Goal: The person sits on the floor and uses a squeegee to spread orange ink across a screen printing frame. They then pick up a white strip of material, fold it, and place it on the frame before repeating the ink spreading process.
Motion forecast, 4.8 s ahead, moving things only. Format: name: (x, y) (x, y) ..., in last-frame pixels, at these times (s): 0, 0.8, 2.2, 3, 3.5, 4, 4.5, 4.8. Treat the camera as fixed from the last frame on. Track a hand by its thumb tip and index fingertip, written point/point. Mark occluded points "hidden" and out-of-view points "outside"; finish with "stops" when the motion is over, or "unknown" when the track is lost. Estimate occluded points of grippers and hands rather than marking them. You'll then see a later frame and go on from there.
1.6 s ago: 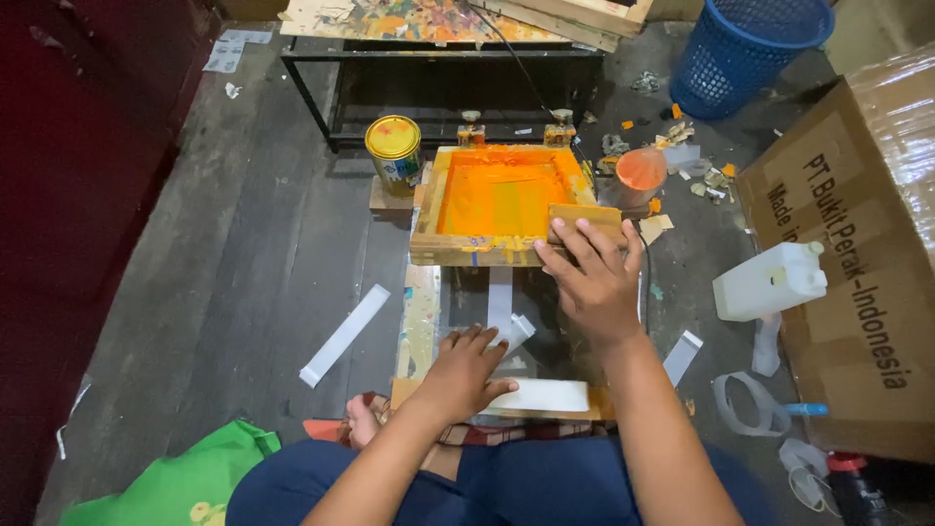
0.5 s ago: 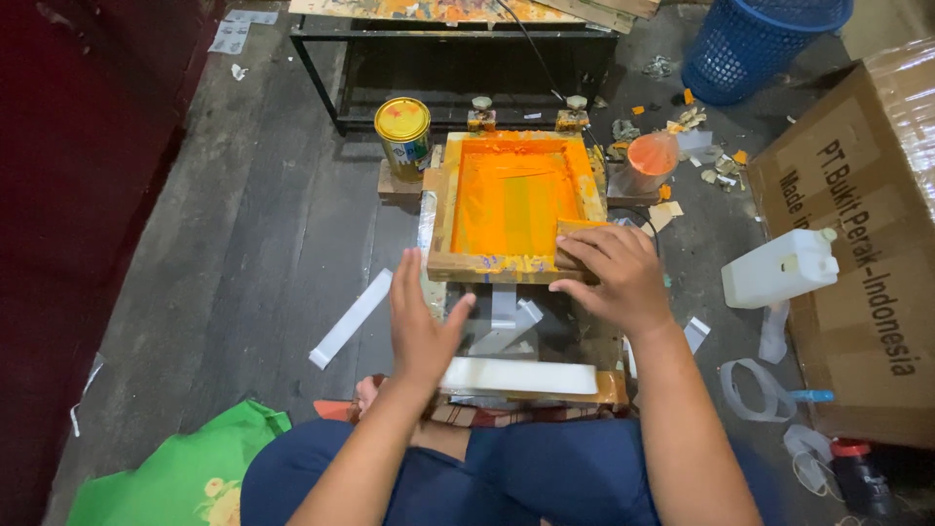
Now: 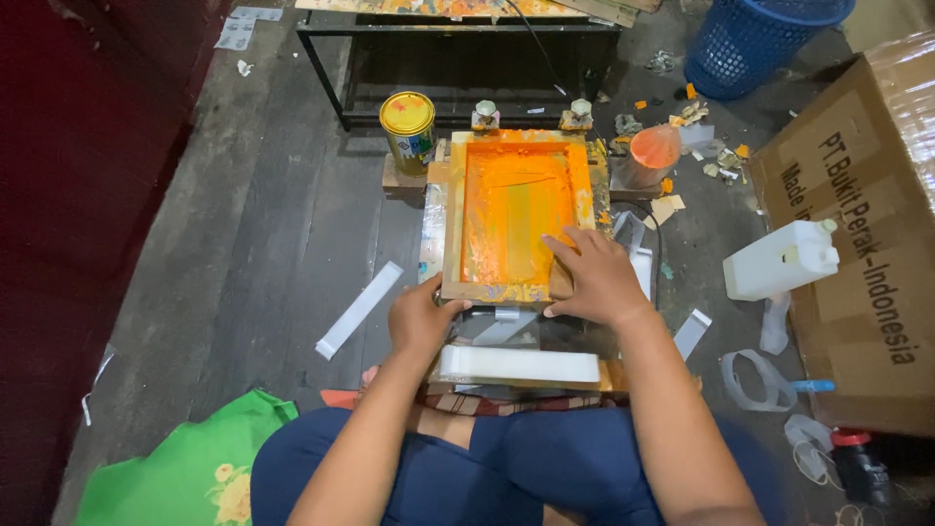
small wooden squeegee: (564, 270) (566, 274) (524, 256) (519, 264) (519, 258) (520, 244) (522, 282) (521, 255)
left hand: (468, 304)/(440, 275) (467, 334)/(447, 294) (480, 320)/(456, 266) (482, 317)/(459, 267) (477, 325)/(458, 271) (481, 304)/(461, 255) (476, 343)/(460, 288) (479, 318)/(462, 266)
right hand: (549, 314)/(543, 242) (569, 286)/(566, 278) (531, 268)/(511, 257) (534, 279)/(516, 253) (540, 262)/(525, 260) (530, 260)/(514, 233) (541, 292)/(515, 277) (534, 261)/(517, 249)

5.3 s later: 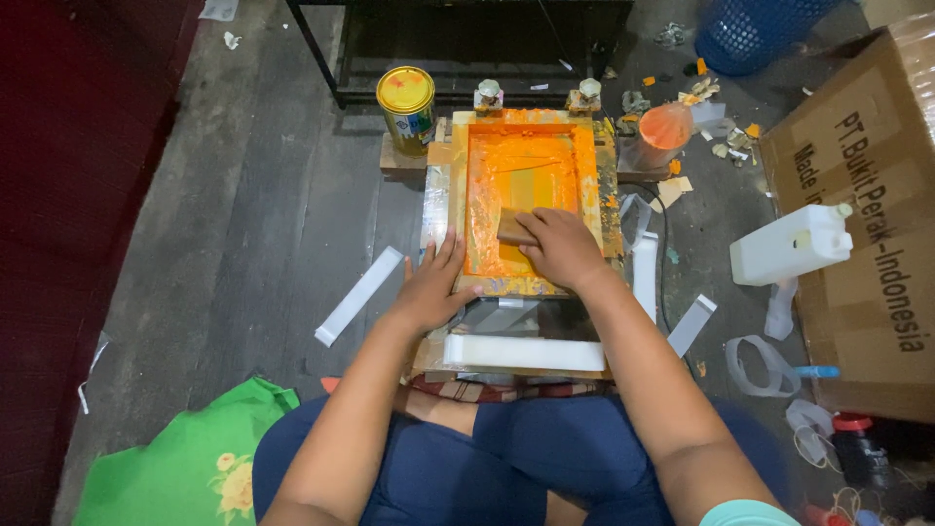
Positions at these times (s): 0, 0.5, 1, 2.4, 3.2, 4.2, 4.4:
small wooden squeegee: (522, 228) (524, 261) (525, 227) (527, 231) (525, 254) (521, 234) (523, 243)
left hand: (485, 286)/(462, 239) (481, 320)/(461, 268) (481, 291)/(463, 244) (481, 299)/(464, 252) (481, 308)/(463, 257) unknown
right hand: (525, 244)/(519, 218) (537, 273)/(517, 253) (538, 238)/(523, 225) (542, 242)/(530, 234) (540, 271)/(520, 239) (531, 255)/(512, 224) (533, 266)/(512, 232)

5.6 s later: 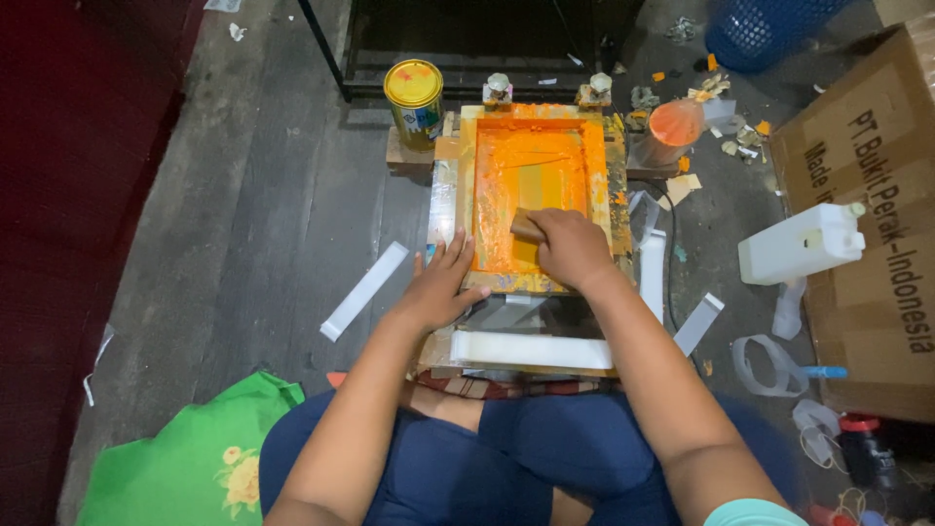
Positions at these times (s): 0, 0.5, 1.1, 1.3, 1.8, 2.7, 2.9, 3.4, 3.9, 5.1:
small wooden squeegee: (533, 226) (534, 260) (529, 219) (526, 226) (526, 257) (527, 232) (527, 240) (533, 237) (533, 223) (530, 232)
left hand: (491, 290)/(472, 240) (490, 312)/(471, 257) (491, 287)/(471, 241) (491, 289)/(471, 241) (490, 308)/(470, 255) unknown
right hand: (547, 244)/(527, 215) (549, 273)/(532, 256) (546, 233)/(531, 206) (536, 243)/(523, 213) (542, 270)/(522, 241) (539, 246)/(523, 218) (535, 258)/(520, 226) (547, 244)/(542, 244) (549, 236)/(532, 212) (540, 250)/(525, 220)

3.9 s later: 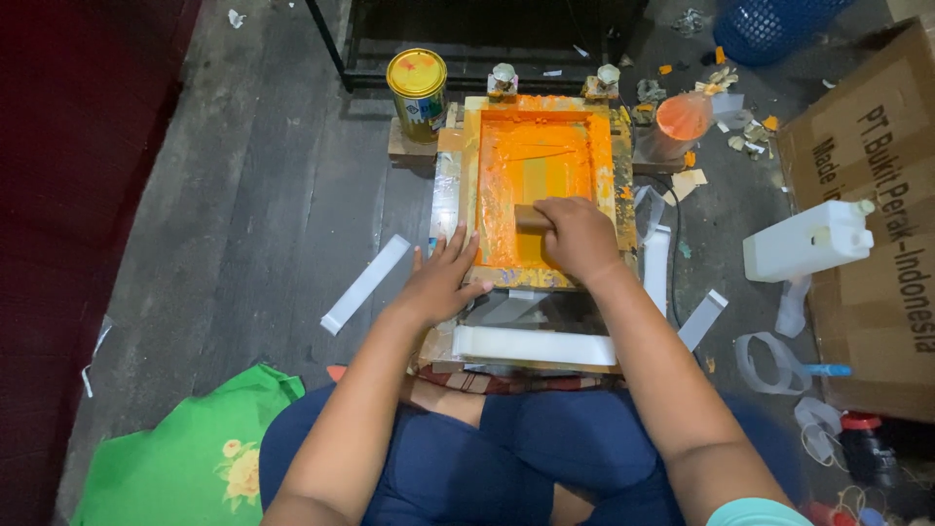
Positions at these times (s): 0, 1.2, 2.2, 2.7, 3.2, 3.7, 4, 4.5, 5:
wooden screen printing frame with orange ink: (536, 190) (537, 190) (540, 203) (543, 201) (547, 196) (546, 182) (549, 180) stops
small wooden squeegee: (538, 218) (535, 227) (597, 276) (588, 277) (589, 267) (605, 251) (614, 238) (618, 224) (615, 228)
left hand: (492, 284)/(477, 236) (495, 280)/(474, 232) (483, 309)/(461, 277) (476, 299)/(458, 277) (522, 313)/(515, 314) (545, 329)/(536, 302) (546, 333)/(538, 304) (547, 336)/(532, 316) (533, 331)/(533, 316)
right hand: (554, 232)/(537, 207) (544, 245)/(530, 214) (609, 296)/(591, 256) (575, 299)/(580, 249) (576, 288)/(563, 247) (585, 277)/(575, 244) (581, 270)/(578, 241) (580, 261)/(598, 229) (578, 263)/(598, 230)

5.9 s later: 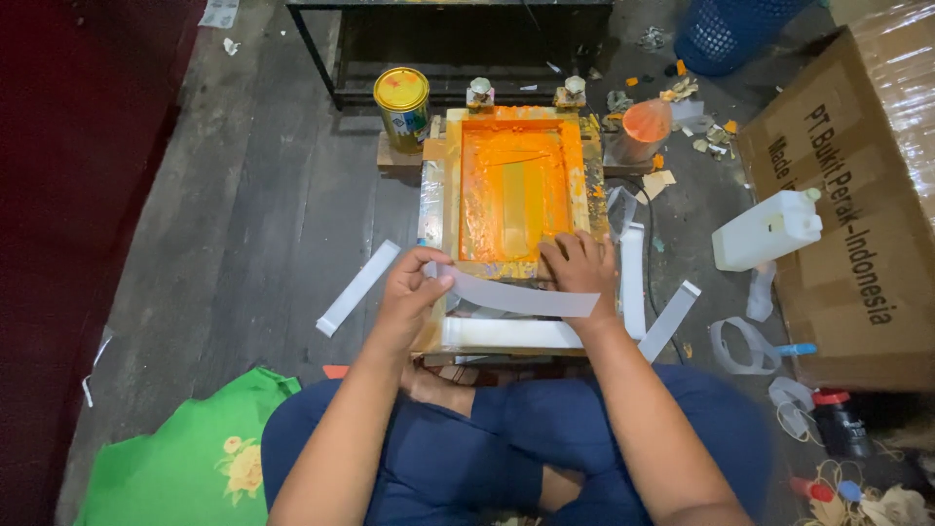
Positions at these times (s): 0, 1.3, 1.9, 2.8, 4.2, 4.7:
translucent white strip: (514, 298) (543, 280) (545, 293) (453, 270) (435, 278) (440, 276)
left hand: (451, 275)/(446, 258) (476, 267)/(472, 251) (484, 277)/(483, 262) (387, 250)/(389, 238) (486, 278)/(491, 255) (472, 273)/(476, 258)
right hand: (551, 280)/(543, 249) (509, 273)/(502, 252) (494, 280)/(489, 265) (510, 275)/(506, 254) (509, 280)/(518, 274) (514, 275)/(523, 271)

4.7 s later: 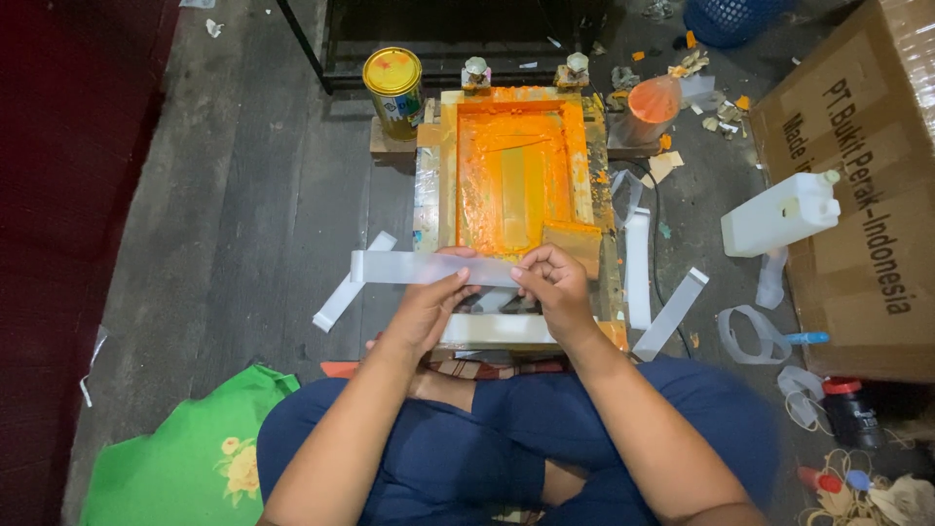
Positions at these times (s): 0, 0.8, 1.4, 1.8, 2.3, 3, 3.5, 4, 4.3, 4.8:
translucent white strip: (437, 269) (463, 259) (476, 246) (473, 245) (479, 244) (481, 242) (491, 242) (493, 245) (501, 242) (564, 270)
left hand: (469, 269)/(473, 252) (447, 254)/(444, 236) (420, 245)/(421, 234) (406, 243)/(406, 234) (402, 246)/(399, 238) (401, 253)/(406, 236) (413, 253)/(407, 234) (414, 252)/(407, 235) (419, 252)/(412, 236) (477, 282)/(475, 256)
right hand: (514, 269)/(522, 265) (538, 253)/(546, 248) (544, 249)/(552, 247) (544, 247)/(552, 246) (548, 252)/(554, 249) (548, 245)/(562, 247) (557, 237)/(574, 224) (564, 239)/(572, 236) (551, 246)/(552, 236) (515, 268)/(511, 245)

